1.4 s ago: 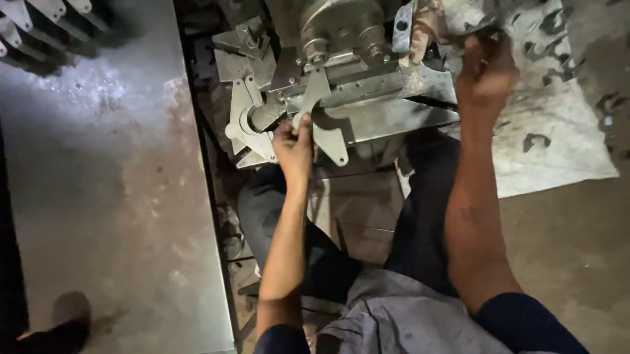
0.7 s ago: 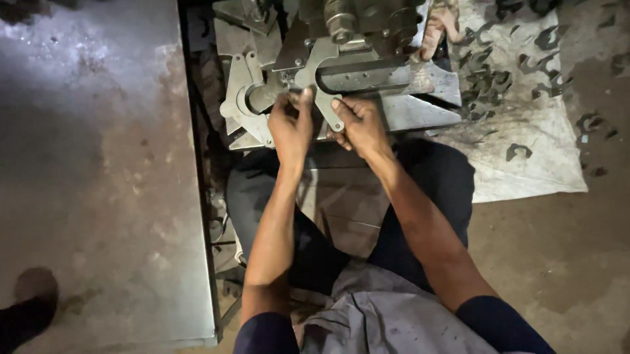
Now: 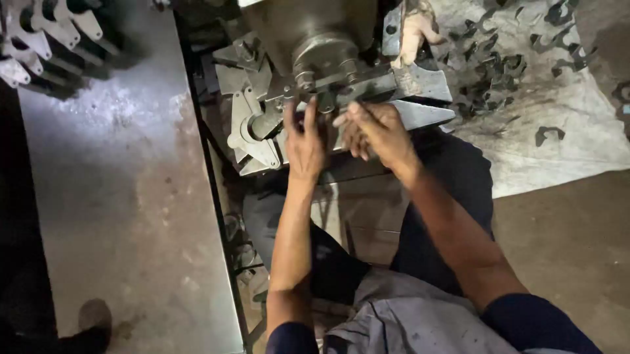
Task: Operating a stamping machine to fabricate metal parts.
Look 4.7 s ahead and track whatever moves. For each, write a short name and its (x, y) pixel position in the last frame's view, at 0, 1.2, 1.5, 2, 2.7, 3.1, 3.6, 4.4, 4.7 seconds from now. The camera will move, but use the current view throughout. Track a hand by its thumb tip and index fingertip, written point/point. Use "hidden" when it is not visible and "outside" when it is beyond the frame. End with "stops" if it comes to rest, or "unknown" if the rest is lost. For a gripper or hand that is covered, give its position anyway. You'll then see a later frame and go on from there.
forked flat metal plate: (330, 102) (359, 79) (363, 82) (388, 74) hidden hidden hidden hidden hidden
forked flat metal plate: (242, 136) (251, 136) (249, 130) (320, 131) (316, 101) (311, 98) (316, 109) (330, 117) (368, 83)
left hand: (318, 121)/(309, 105) (256, 144)/(243, 161) (252, 143)/(244, 156) (313, 132)/(308, 143) (310, 95)/(307, 114) (305, 97)/(303, 115) (306, 133)/(302, 131) (312, 119)/(313, 115) (298, 139)/(297, 131)
right hand: (355, 106)/(336, 126) (344, 125)/(346, 119) (349, 119)/(346, 102) (412, 81)/(403, 70) (336, 119)/(335, 131) (334, 118)/(335, 131) (338, 120)/(336, 132) (356, 136)/(349, 133) (364, 127)/(354, 120)

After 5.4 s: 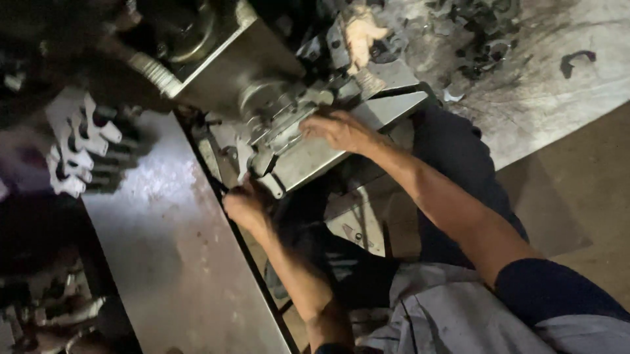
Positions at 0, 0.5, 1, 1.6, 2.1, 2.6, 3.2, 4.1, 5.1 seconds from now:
forked flat metal plate: (244, 173) (239, 174) (240, 166) (273, 159) (270, 139) (269, 139) (288, 135) (308, 102) (330, 86)
forked flat metal plate: hidden hidden hidden (225, 190) (225, 190) (225, 190) (225, 190) (245, 181) (248, 183)
left hand: (247, 178)/(246, 195) (245, 175)/(231, 192) (243, 174)/(229, 187) (269, 173)/(265, 179) (275, 164)/(271, 161) (275, 166)/(266, 163) (283, 160)/(263, 145) (247, 183)/(229, 182) (251, 187)/(254, 194)
right hand: (317, 135)/(303, 128) (332, 100)/(320, 96) (332, 122)/(333, 129) (295, 180)/(296, 185) (288, 147)/(291, 155) (287, 148)/(289, 156) (307, 130)/(302, 149) (315, 141)/(308, 138) (325, 109)/(321, 102)

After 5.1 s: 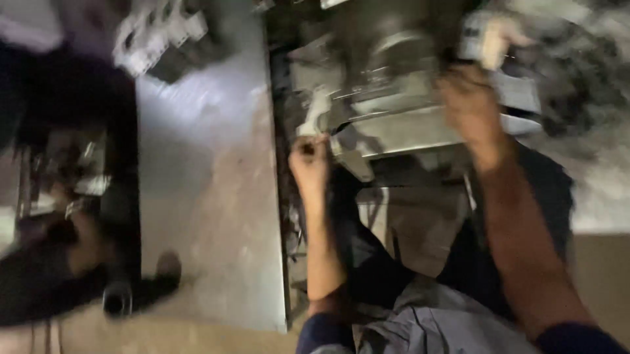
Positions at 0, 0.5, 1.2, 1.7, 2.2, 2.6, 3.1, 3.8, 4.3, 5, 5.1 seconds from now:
forked flat metal plate: (321, 130) (384, 137) (378, 116) (380, 117) (379, 116) (384, 112) (366, 97) (363, 99) (363, 99) (378, 101) (375, 94)
left hand: (324, 135)/(321, 143) (370, 127)/(374, 139) (364, 115)/(370, 126) (369, 117)/(375, 120) (368, 118)/(374, 121) (367, 122)/(374, 124) (358, 124)/(361, 121) (361, 120)/(360, 115) (366, 126)/(365, 131) (362, 110)/(355, 91) (358, 113)/(351, 91)
right hand: (441, 91)/(441, 82) (426, 131)/(425, 131) (399, 129)/(399, 139) (396, 128)/(393, 135) (394, 130)/(394, 138) (396, 125)/(393, 133) (380, 112)/(379, 125) (379, 111)/(381, 125) (377, 109)/(376, 114) (395, 94)/(386, 106) (402, 94)/(393, 98)

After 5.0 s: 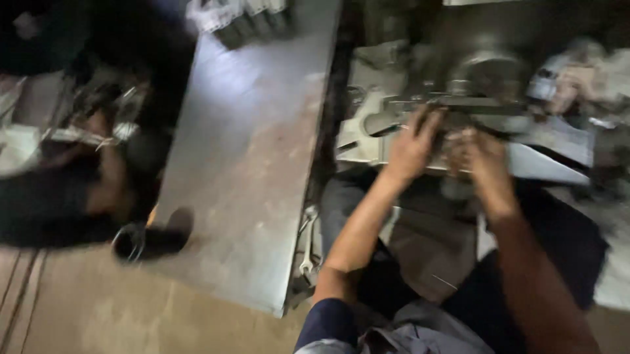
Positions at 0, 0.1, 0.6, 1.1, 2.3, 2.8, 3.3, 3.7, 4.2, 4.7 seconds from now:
forked flat metal plate: (451, 133) (449, 126) (481, 134) (494, 110) (511, 114) hidden hidden hidden hidden hidden
forked flat metal plate: (356, 128) (356, 128) (356, 128) (369, 119) (372, 127) (420, 130) (437, 125) (432, 112) stops
left hand: (432, 136)/(435, 116) (427, 138)/(430, 116) (441, 143)/(447, 135) (362, 128)/(345, 121) (371, 131)/(364, 129) (421, 147)/(410, 145) (427, 135)/(428, 141) (419, 131)/(423, 132) (412, 134)/(412, 129) (414, 142)/(415, 136)
right hand: (471, 132)/(454, 141) (474, 135)/(462, 136) (464, 152)/(460, 143) (460, 148)/(462, 140) (545, 138)/(531, 132) (464, 159)/(455, 165) (446, 151)/(442, 156) (444, 136)/(436, 144) (441, 132)/(436, 141) (449, 125)/(434, 141)

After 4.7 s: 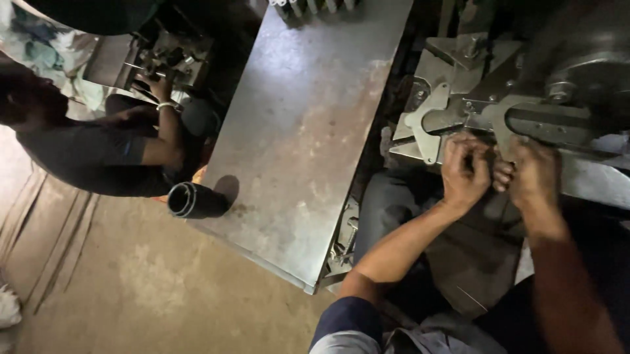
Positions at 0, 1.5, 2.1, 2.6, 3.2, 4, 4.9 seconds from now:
forked flat metal plate: (498, 118) (565, 116) (561, 116) (550, 124) outside hidden hidden
forked flat metal plate: (416, 121) (416, 121) (406, 112) (406, 113) (414, 119) (487, 112) (485, 109)
left hand: (477, 151)/(480, 145) (489, 158)/(494, 146) (408, 121)/(388, 127) (409, 120)/(390, 126) (412, 119)/(405, 124) (475, 132)/(474, 134) (472, 134)/(472, 125)
right hand: (522, 136)/(499, 151) (517, 152)/(521, 150) (503, 148)/(513, 144) (529, 136)/(572, 115) outside (498, 136)/(483, 148) (497, 133)/(486, 145)

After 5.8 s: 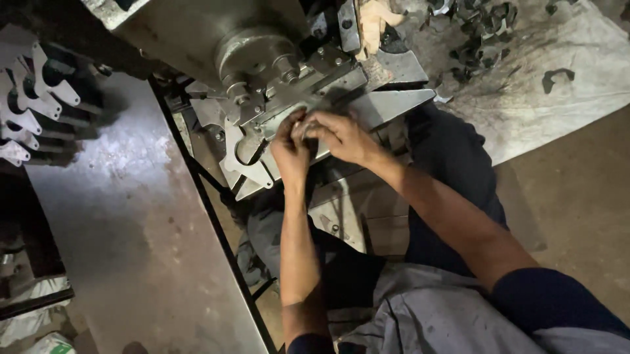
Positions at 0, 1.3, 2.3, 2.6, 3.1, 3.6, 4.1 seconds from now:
forked flat metal plate: (307, 110) (325, 69) hidden hidden hidden hidden hidden
forked flat metal plate: (233, 159) (249, 158) (278, 113) (272, 115) (276, 117) (289, 107) (314, 85)
left hand: (293, 125)/(294, 119) (244, 157)/(241, 164) (273, 115)/(277, 126) (275, 136)/(276, 142) (282, 142)/(272, 137) (266, 128)/(262, 118) (292, 136)/(295, 126)
right hand: (314, 131)/(303, 128) (338, 86)/(324, 71) (300, 130)/(305, 143) (298, 130)/(302, 143) (298, 127)/(301, 140) (322, 100)/(314, 100) (315, 130)/(307, 125)

